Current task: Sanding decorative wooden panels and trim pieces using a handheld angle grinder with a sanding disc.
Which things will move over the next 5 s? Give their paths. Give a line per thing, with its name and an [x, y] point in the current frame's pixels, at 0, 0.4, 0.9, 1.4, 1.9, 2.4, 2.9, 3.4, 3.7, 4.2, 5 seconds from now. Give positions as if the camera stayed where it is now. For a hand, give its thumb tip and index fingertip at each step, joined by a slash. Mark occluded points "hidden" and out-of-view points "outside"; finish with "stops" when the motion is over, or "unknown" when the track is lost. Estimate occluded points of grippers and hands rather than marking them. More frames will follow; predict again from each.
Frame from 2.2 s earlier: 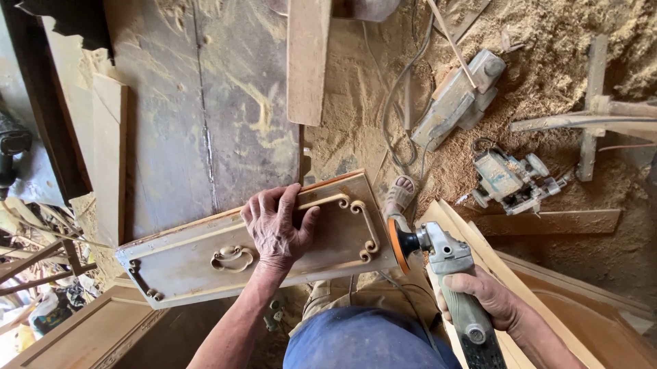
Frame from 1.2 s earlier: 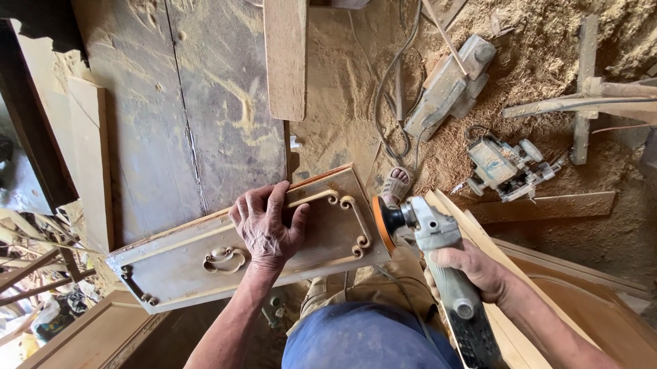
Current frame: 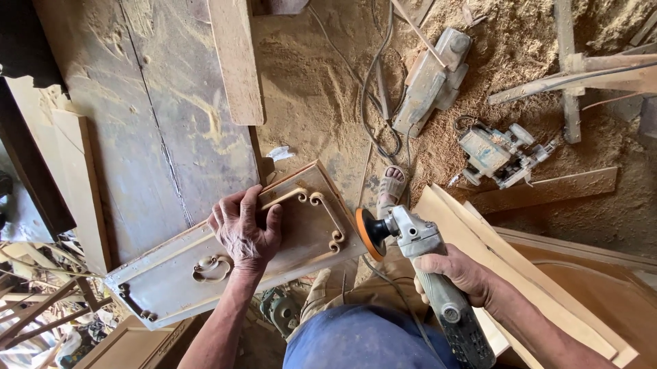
angle grinder with orange sanding disc: [430, 266] [424, 254] [421, 246] [416, 236] [410, 226] [416, 235] [431, 276] [425, 255] [414, 233] [407, 216] [402, 202]
right hand: [418, 265]/[417, 268] [413, 253]/[411, 256] [407, 245]/[405, 245] [397, 234]/[400, 244] [390, 221]/[392, 232] [397, 233]/[399, 239] [419, 273]/[416, 275] [405, 251]/[411, 256] [395, 230]/[399, 237] [387, 214]/[389, 221] [382, 199]/[384, 205]

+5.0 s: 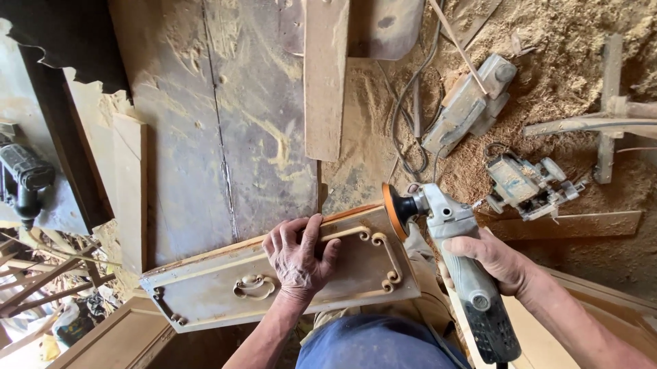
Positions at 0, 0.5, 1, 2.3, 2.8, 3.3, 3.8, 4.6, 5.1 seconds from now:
angle grinder with orange sanding disc: [461, 252] [461, 252] [462, 253] [464, 273] [459, 256] [456, 244] [454, 237] [476, 308] [475, 324]
carved wooden drawer panel with handle: [278, 275] [274, 276] [280, 275] [289, 277] [287, 273] [287, 273] [291, 275] [296, 283] [292, 286]
right hand: [442, 246]/[440, 251] [447, 250]/[440, 249] [445, 248]/[441, 252] [446, 269]/[447, 275] [440, 250]/[439, 255] [436, 235]/[434, 240] [435, 230]/[431, 233] [457, 302]/[459, 307] [464, 321]/[453, 314]

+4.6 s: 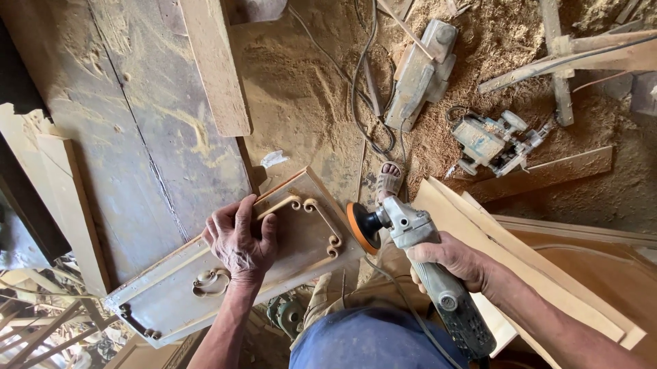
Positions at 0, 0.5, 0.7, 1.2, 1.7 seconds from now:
angle grinder with orange sanding disc: [425, 257] [430, 275] [425, 260] [398, 213] [387, 194]
carved wooden drawer panel with handle: [233, 264] [231, 268] [230, 266] [218, 263] [214, 267]
right hand: [405, 255]/[411, 260] [418, 273]/[411, 270] [413, 259]/[411, 261] [377, 211]/[381, 218] [368, 189]/[370, 197]

